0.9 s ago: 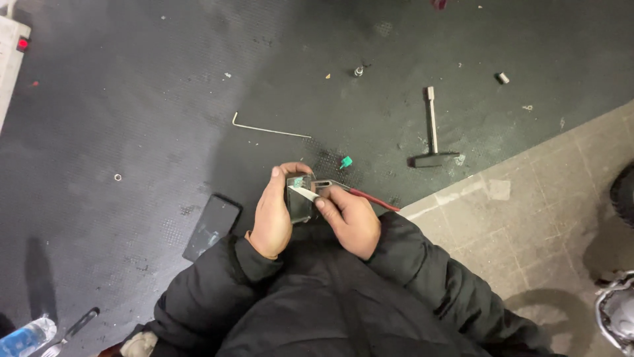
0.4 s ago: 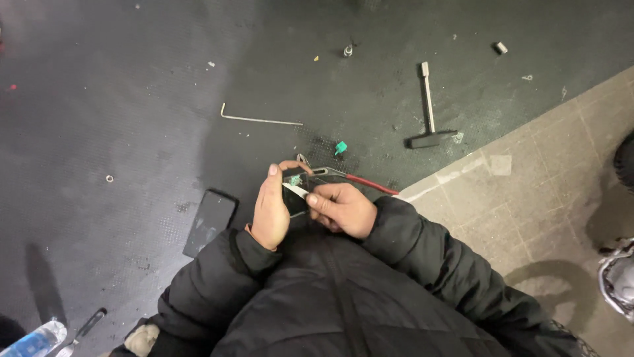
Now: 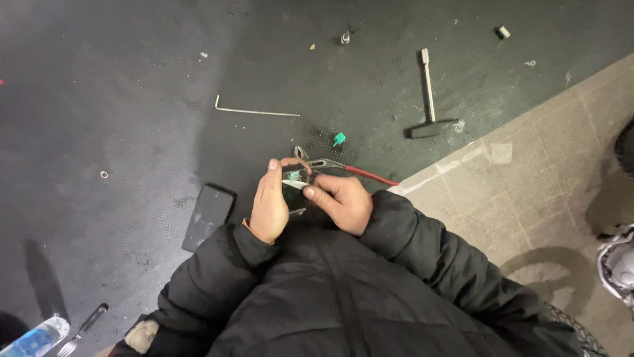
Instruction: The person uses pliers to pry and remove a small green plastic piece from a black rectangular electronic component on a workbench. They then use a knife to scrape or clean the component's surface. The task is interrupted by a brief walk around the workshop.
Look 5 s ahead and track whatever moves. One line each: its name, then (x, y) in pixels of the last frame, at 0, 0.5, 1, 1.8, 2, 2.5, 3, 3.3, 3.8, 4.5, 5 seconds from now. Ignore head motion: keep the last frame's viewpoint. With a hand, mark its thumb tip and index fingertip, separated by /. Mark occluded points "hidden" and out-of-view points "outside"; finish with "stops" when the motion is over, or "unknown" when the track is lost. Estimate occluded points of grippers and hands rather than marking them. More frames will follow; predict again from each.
black rectangular electronic component: (294, 190) (296, 192) (298, 192) (300, 190) (302, 190) (300, 193) (299, 187) (299, 184) (293, 191) (301, 188) (274, 184)
black-handled knife: (310, 188) (314, 192) (318, 197) (318, 187) (319, 189) (319, 194) (316, 183) (321, 172) (320, 192) (342, 162) (357, 142)
left hand: (270, 161)/(306, 171) (276, 163)/(307, 176) (276, 160)/(309, 172) (275, 161)/(308, 169) (281, 163)/(315, 175) (275, 162)/(310, 174) (273, 161)/(308, 169) (274, 159)/(311, 170) (266, 160)/(303, 170) (275, 162)/(312, 173) (245, 159)/(287, 165)
right hand: (307, 192)/(312, 201) (324, 175)/(336, 177) (321, 197)/(326, 215) (317, 189)/(322, 194) (327, 178)/(334, 185) (318, 199)/(322, 213) (317, 188)/(325, 198) (332, 172)/(339, 180) (318, 196)/(329, 207) (339, 162)/(338, 175) (355, 155)/(361, 140)

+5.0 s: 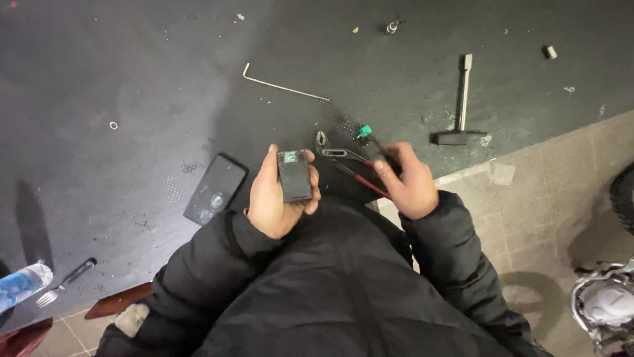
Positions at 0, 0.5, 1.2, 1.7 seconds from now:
black rectangular electronic component: (294, 176) (297, 176) (278, 154) (286, 135)
black-handled knife: (380, 151) (379, 144) (382, 109) (382, 109)
left hand: (271, 146)/(312, 160) (263, 148)/(311, 156) (279, 148)/(274, 140) (238, 201)/(198, 161)
right hand: (377, 163)/(385, 150) (377, 154)/(379, 138) (378, 143)/(377, 122) (369, 157)/(375, 156)

